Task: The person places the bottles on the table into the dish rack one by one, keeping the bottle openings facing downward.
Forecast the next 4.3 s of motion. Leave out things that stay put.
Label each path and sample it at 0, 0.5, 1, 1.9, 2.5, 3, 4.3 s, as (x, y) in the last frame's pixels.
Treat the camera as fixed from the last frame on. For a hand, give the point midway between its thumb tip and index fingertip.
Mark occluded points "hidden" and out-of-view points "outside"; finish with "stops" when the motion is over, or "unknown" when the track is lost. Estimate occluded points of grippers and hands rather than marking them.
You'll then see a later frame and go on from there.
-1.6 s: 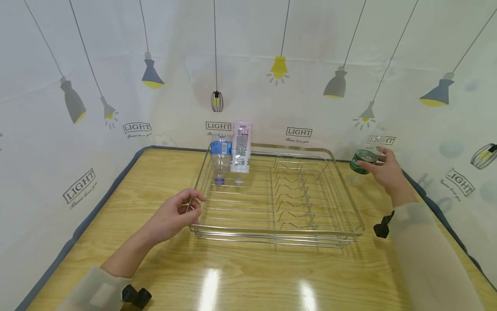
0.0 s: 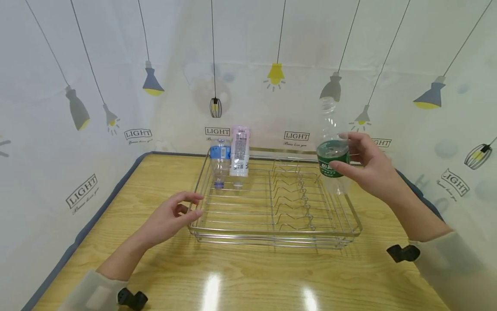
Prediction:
clear plastic bottle with green label: (333, 155) (308, 172) (294, 185) (285, 194) (273, 187) (277, 186) (268, 172)
left hand: (205, 203) (206, 186) (249, 180) (260, 189) (244, 189) (250, 194) (258, 181)
right hand: (332, 151) (305, 169) (290, 185) (289, 189) (301, 181) (303, 167) (280, 159)

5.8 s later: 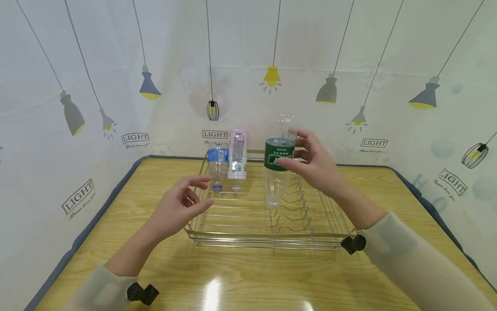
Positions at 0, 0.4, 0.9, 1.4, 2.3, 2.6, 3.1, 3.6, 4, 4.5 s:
clear plastic bottle with green label: (279, 159) (277, 144) (269, 128) (259, 127) (259, 138) (258, 145) (257, 153) stops
left hand: (215, 189) (200, 197) (207, 209) stops
right hand: (283, 147) (281, 131) (273, 117) (263, 117) (263, 128) (262, 135) (262, 139) stops

